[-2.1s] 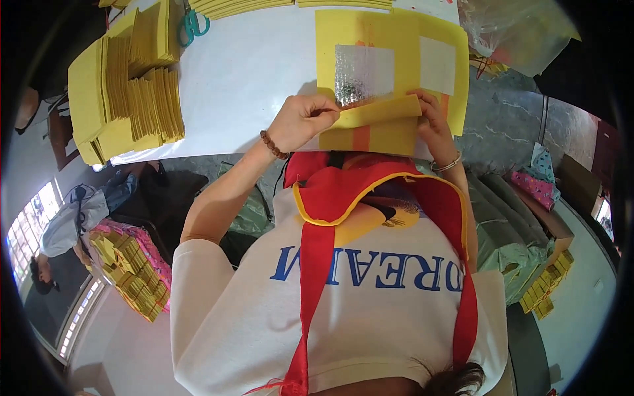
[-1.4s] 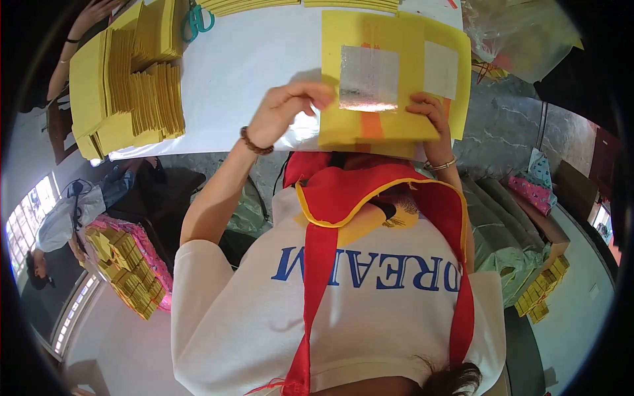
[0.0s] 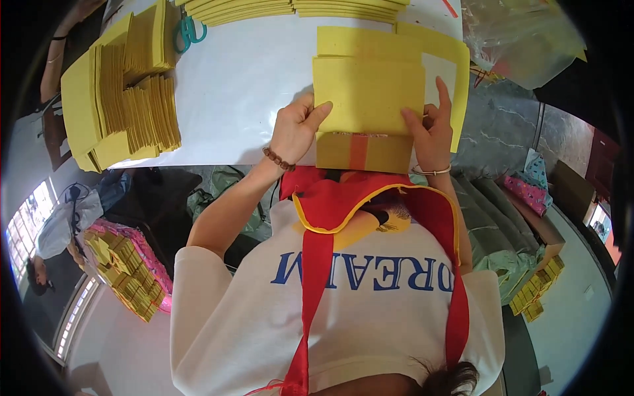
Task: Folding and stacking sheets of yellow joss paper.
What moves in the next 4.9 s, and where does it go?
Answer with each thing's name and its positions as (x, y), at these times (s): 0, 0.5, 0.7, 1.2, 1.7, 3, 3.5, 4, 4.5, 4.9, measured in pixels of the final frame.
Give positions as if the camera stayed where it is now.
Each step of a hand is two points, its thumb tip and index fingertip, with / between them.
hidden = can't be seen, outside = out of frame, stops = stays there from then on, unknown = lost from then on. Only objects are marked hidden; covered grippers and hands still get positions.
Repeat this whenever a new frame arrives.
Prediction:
bundle of yellow joss paper: (368, 96) (366, 95) (368, 95) (366, 98) (367, 95) (367, 93) (368, 93) outside outside outside
left hand: (325, 108)/(326, 109) (325, 99)/(321, 100) (330, 96)/(321, 78) (376, 125)/(380, 90) (368, 129)/(379, 94) (364, 128)/(374, 103) (362, 119)/(378, 93) outside (337, 13)/outside (340, 10)/outside
right hand: (405, 113)/(429, 82) (404, 107)/(412, 91) (404, 107)/(412, 92) (403, 114)/(417, 93) unknown

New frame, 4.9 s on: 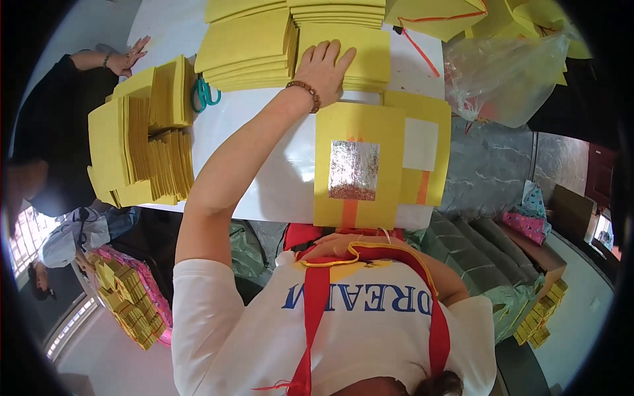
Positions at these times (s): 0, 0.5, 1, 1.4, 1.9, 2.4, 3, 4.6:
left hand: (338, 81)/(353, 48) (359, 124)/(381, 94) (322, 184)/(310, 156) (338, 217)/(330, 179) (340, 217)/(337, 185) (341, 219)/(344, 212) (341, 209)/(340, 206) (341, 207)/(340, 203)
right hand: (324, 267)/(299, 258) (325, 269)/(299, 259) (400, 179)/(405, 162) (383, 200)/(384, 181) (383, 205)/(384, 190) (399, 198)/(386, 192) (409, 194)/(386, 190) (386, 207)/(387, 190)

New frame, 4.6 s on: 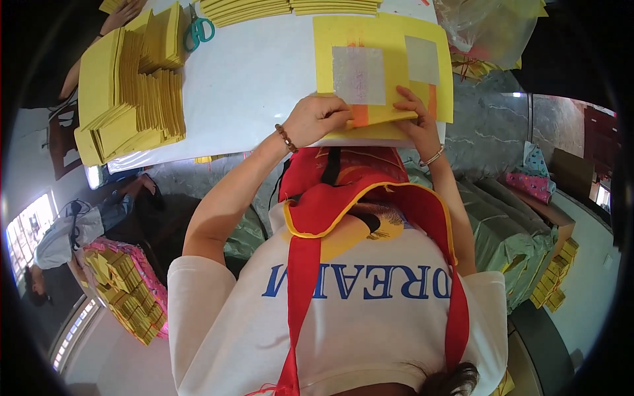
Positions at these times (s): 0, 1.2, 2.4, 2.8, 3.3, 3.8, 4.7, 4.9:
left hand: (347, 119)/(344, 119) (346, 143)/(361, 122) (345, 116)/(354, 112) (348, 121)/(353, 117) (349, 123)/(355, 116) (348, 106)/(352, 100) (349, 117)/(351, 112) (349, 120)/(350, 116)
right hand: (394, 126)/(393, 105) (399, 113)/(395, 100) (416, 119)/(398, 97) (410, 121)/(398, 98) (417, 116)/(400, 97) (403, 109)/(400, 93) stops

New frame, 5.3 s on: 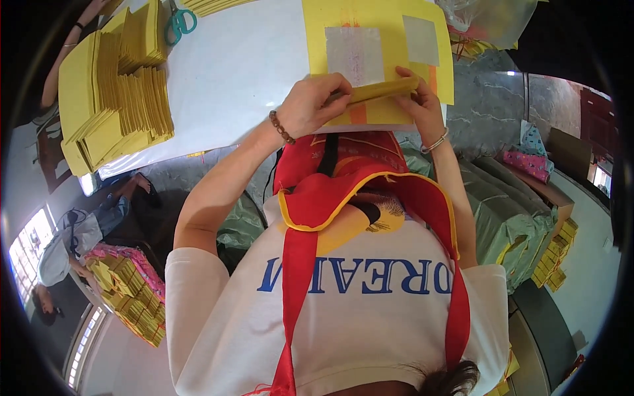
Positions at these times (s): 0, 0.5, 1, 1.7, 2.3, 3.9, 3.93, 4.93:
bundle of yellow joss paper: (357, 55) (357, 53) (357, 57) (361, 59) (355, 56) (352, 56) (352, 55) outside
left hand: (345, 101)/(345, 92) (314, 95)/(328, 79) (316, 91)/(328, 79) (316, 72)/(311, 75) (315, 59)/(307, 61) (321, 77)/(325, 62) (323, 76)/(326, 59) outside
right hand: (394, 98)/(396, 70) (397, 99)/(397, 83) (396, 109)/(396, 89) (397, 81)/(402, 61) (389, 73)/(391, 56) (341, 81)/(355, 44) (341, 80)/(355, 44) (411, 69)/(406, 58)

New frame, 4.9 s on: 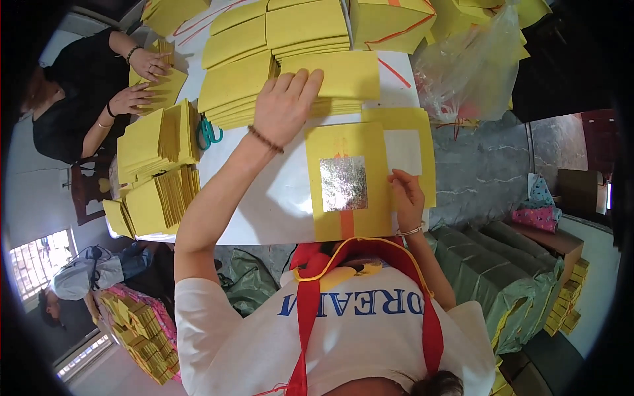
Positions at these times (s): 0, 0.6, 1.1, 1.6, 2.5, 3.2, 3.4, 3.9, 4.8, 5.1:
bundle of yellow joss paper: (330, 75) (322, 78) stops
left hand: (303, 96)/(319, 74) (307, 113)/(316, 89) (308, 111)/(318, 80) (341, 238)/(349, 219) (333, 229)/(332, 210) (328, 224)/(326, 221) (329, 221)/(327, 216) (327, 212)/(324, 209) (326, 211)/(325, 209) (332, 219)/(327, 215)
right hand: (395, 183)/(392, 173) (386, 182)/(383, 174) (393, 189)/(391, 179) (377, 207)/(374, 195) (382, 208)/(384, 191) (401, 196)/(381, 195) (402, 197)/(381, 195) (383, 210)/(381, 195) stops

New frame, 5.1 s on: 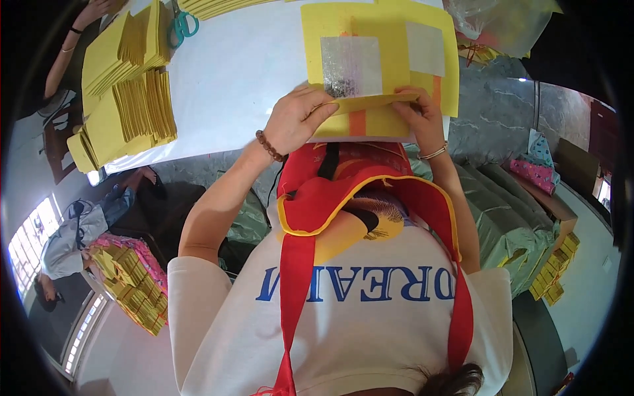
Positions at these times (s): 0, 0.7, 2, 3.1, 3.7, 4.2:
left hand: (335, 110)/(327, 106) (326, 101)/(335, 80) (317, 73)/(313, 85) (363, 91)/(366, 58) (335, 95)/(346, 69) (341, 88)/(358, 62)
right hand: (395, 106)/(395, 95) (400, 111)/(401, 97) (397, 84)/(399, 65) (371, 87)/(382, 52) (353, 94)/(368, 57) (400, 74)/(397, 57)

